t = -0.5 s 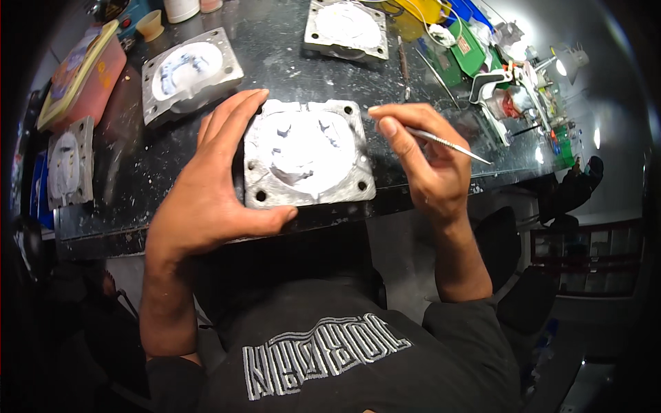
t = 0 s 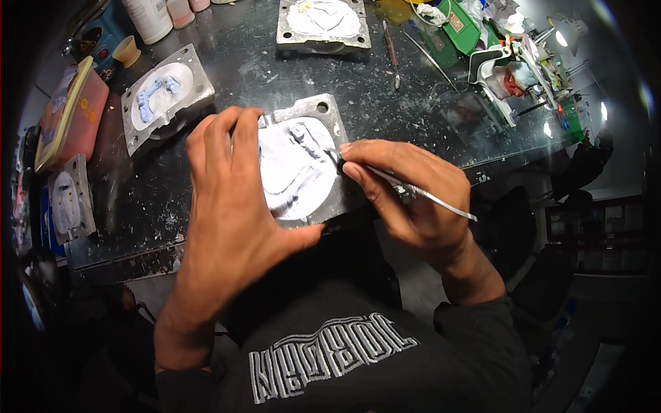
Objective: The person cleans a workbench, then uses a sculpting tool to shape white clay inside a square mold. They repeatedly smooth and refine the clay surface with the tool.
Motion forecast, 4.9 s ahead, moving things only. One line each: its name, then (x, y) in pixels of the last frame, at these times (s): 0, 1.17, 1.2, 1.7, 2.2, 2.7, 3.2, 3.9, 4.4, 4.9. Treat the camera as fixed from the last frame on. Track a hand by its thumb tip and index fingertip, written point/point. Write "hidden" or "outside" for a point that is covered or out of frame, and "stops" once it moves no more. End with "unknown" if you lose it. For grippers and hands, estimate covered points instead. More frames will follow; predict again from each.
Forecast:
square metal mold with white plaster cast: (292, 165) (286, 167) (286, 167) (288, 165) (292, 165) (291, 164) (293, 163) (286, 162) (260, 161) (303, 149)
thin metal sculpting tool: (405, 186) (368, 211) (369, 211) (370, 191) (370, 194) (374, 179) (432, 121) (411, 95) (412, 132) (412, 132)
left hand: (303, 224)/(258, 110) (296, 218)/(247, 118) (296, 218)/(247, 118) (296, 218)/(249, 115) (298, 216)/(253, 117) (295, 215)/(256, 113) (296, 218)/(251, 113) (308, 216)/(230, 99) (203, 147)/(203, 152) (249, 105)/(258, 108)
right hand: (352, 171)/(351, 153) (333, 185)/(328, 163) (333, 184)/(327, 162) (334, 172)/(323, 149) (334, 168)/(325, 154) (332, 151)/(320, 141) (414, 109)/(394, 92) (405, 105)/(397, 80) (445, 201)/(474, 182) (457, 179)/(464, 176)

